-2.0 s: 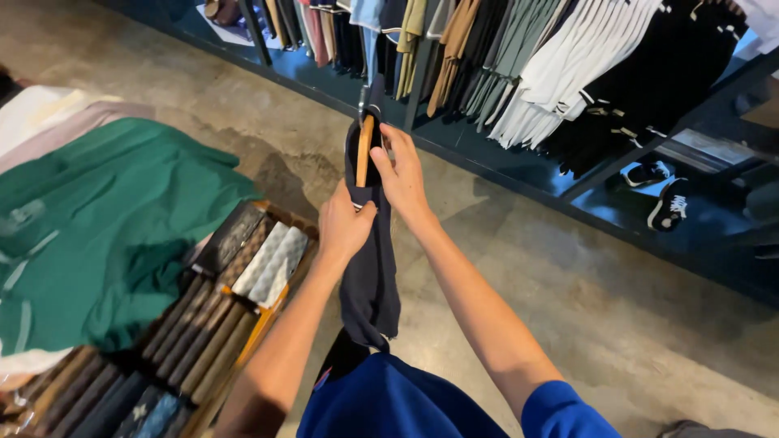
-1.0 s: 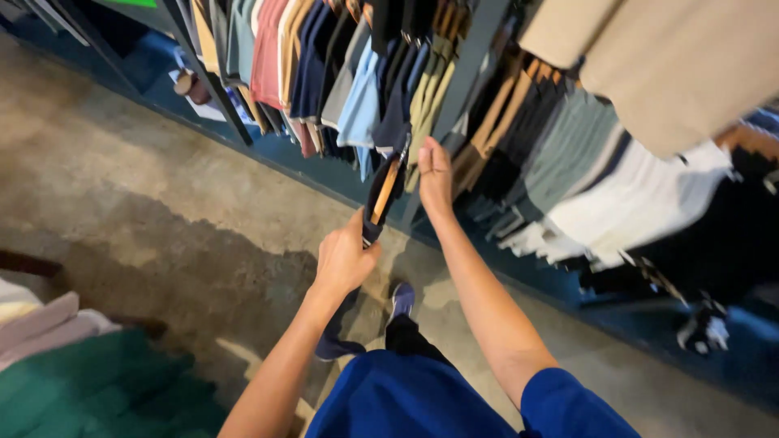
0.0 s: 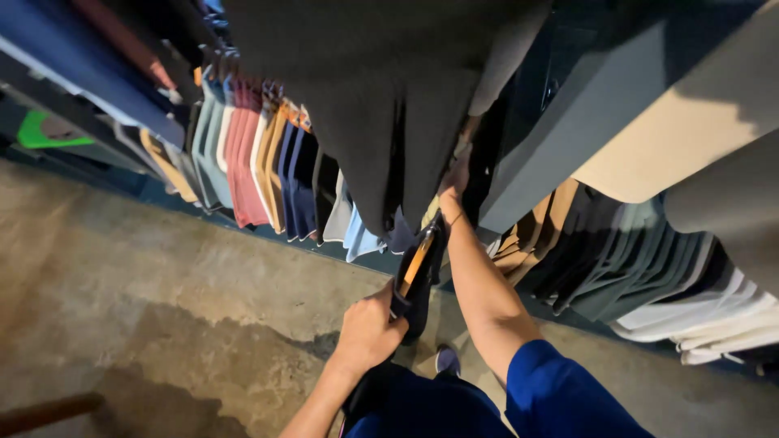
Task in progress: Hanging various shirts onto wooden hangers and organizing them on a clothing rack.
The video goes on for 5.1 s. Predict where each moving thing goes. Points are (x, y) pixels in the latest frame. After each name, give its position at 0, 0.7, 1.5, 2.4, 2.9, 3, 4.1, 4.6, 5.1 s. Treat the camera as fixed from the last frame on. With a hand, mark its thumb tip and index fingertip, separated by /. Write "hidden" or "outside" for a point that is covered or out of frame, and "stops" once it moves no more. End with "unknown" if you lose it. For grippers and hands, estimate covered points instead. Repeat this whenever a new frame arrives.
dark navy shirt on wooden hanger: (416, 280) (393, 247) (423, 227) (406, 240) stops
left hand: (398, 321)/(398, 294) (419, 204)/(409, 194) (430, 225)/(421, 225) (355, 243)/(353, 247) (377, 229)/(376, 221) (365, 216)/(359, 205) (335, 277)/(335, 266) (333, 313)/(329, 304) outside
right hand: (470, 153)/(450, 150) (433, 157)/(435, 158) (421, 165)/(438, 149) (407, 237)/(403, 220) (363, 189)/(357, 183) (373, 193)/(373, 195) (391, 269)/(391, 270) (336, 292)/(322, 288) (274, 433)/outside

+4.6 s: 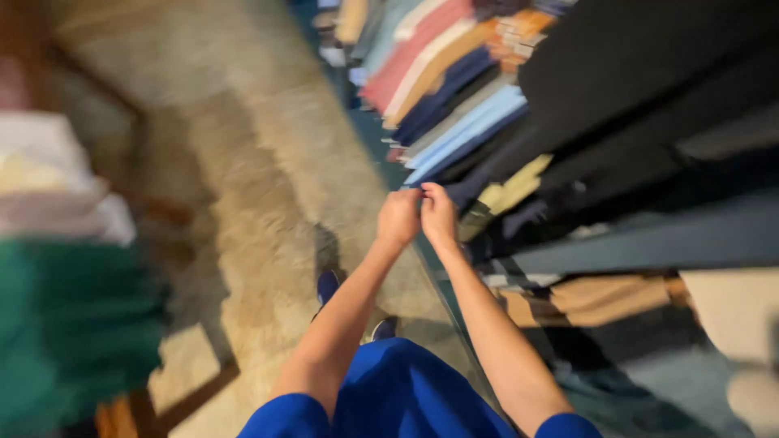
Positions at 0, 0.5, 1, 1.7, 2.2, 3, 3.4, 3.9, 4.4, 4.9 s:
green polo shirt: (71, 335) (71, 335) (71, 335) (71, 335) (71, 335) (71, 335) (71, 335) (71, 335) outside outside
left hand: (414, 209)/(419, 200) (285, 248)/(280, 244) outside outside outside outside outside outside outside outside
right hand: (428, 198)/(423, 185) (295, 235)/(279, 227) (74, 416)/(45, 415) outside outside outside outside outside outside outside

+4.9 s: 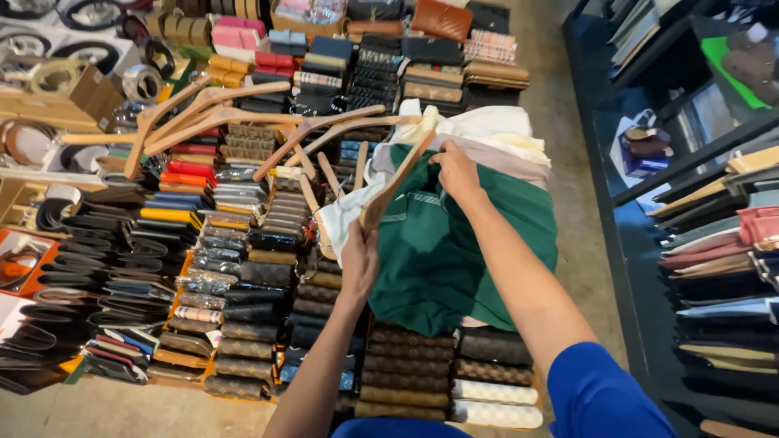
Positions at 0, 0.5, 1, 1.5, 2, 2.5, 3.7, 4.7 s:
green polo shirt: (456, 243) (474, 258) (570, 276) (777, 338) outside outside outside outside
wooden hanger: (383, 195) (432, 200) (541, 189) outside outside outside outside outside
left hand: (376, 229)/(371, 223) (436, 233)/(427, 227) (559, 240)/(571, 219) (677, 334)/(688, 312) outside outside outside outside
right hand: (446, 165)/(430, 164) (481, 182)/(471, 145) (642, 210)/(637, 172) outside outside outside outside outside

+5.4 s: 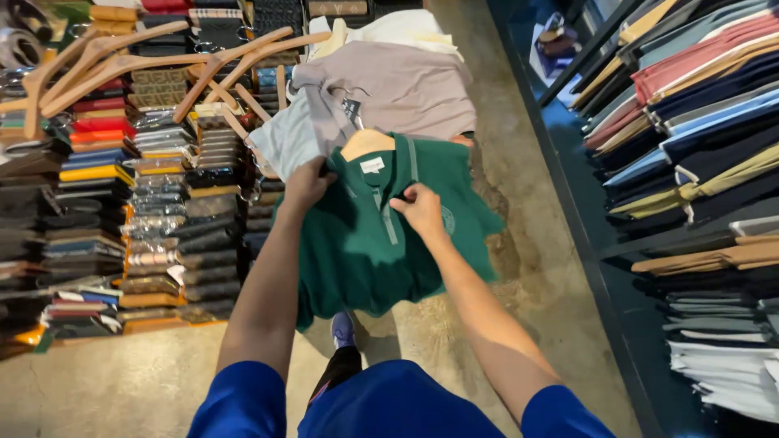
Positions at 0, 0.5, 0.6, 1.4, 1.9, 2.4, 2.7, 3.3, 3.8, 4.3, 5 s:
green polo shirt: (383, 231) (382, 244) (383, 247) (382, 252) (382, 249) (383, 249) (382, 251) (383, 249) (382, 252) (396, 253) (479, 315)
wooden hanger: (366, 144) (369, 169) (369, 169) (369, 169) (369, 169) (369, 169) (369, 169) (369, 169) (369, 169) (392, 183) (548, 274)
left hand: (333, 178)/(326, 167) (365, 202)/(362, 201) (376, 213)/(375, 213) (377, 213)/(376, 216) (380, 214)/(374, 203) (379, 213)/(378, 206) (386, 224)/(379, 209) (378, 211)/(376, 209) (376, 212)/(369, 206) (376, 203)/(374, 184) (514, 275)/(511, 265)
right hand: (392, 202)/(407, 197) (397, 216)/(402, 213) (398, 222)/(402, 219) (389, 225)/(392, 223) (384, 223)/(389, 221) (383, 223)/(387, 218) (389, 226)/(388, 218) (384, 222)/(381, 218) (384, 216)/(387, 214) (386, 213)/(396, 198) (495, 262)/(522, 256)

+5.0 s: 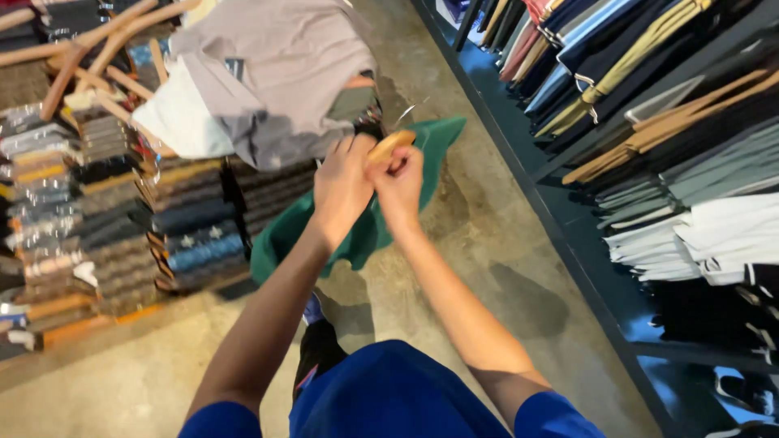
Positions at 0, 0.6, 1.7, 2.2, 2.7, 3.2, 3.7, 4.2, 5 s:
green polo shirt: (363, 213) (451, 188) (433, 220) (464, 239) (498, 235) (555, 174) (612, 97) (606, 115) (645, 94)
wooden hanger: (389, 146) (556, 148) (506, 153) (552, 197) (639, 150) (725, 80) outside (778, 5) outside
left hand: (378, 166)/(370, 154) (349, 229)/(355, 220) (441, 192)/(467, 157) (516, 242)/(521, 197) (604, 207)/(610, 167) (670, 130)/(688, 98) (741, 30)/outside (742, 38)/(753, 19) (754, 27)/(767, 12)
right hand: (371, 165)/(394, 154) (535, 154)/(561, 149) (613, 226)/(636, 226) (546, 216)/(560, 197) (610, 164)/(617, 157) (708, 115)/(701, 106) (775, 34)/(767, 28) (751, 28)/(753, 27) outside

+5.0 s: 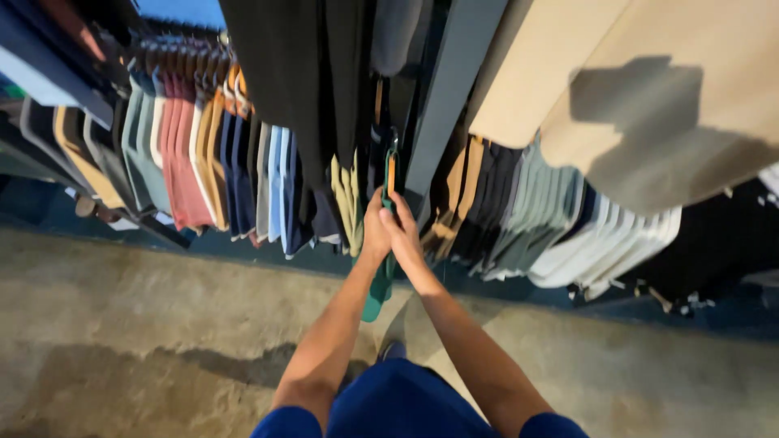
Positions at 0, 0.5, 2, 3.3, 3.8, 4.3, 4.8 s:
green polo shirt: (382, 268) (400, 244) (381, 236) (381, 236) hidden hidden hidden
wooden hanger: (391, 173) (421, 119) hidden hidden hidden hidden hidden
left hand: (399, 224)/(390, 199) (368, 188)/(364, 166) (349, 271)/(332, 259) outside outside outside outside
right hand: (381, 206)/(390, 189) (400, 160)/(422, 150) (322, 273)/(327, 251) outside outside outside outside

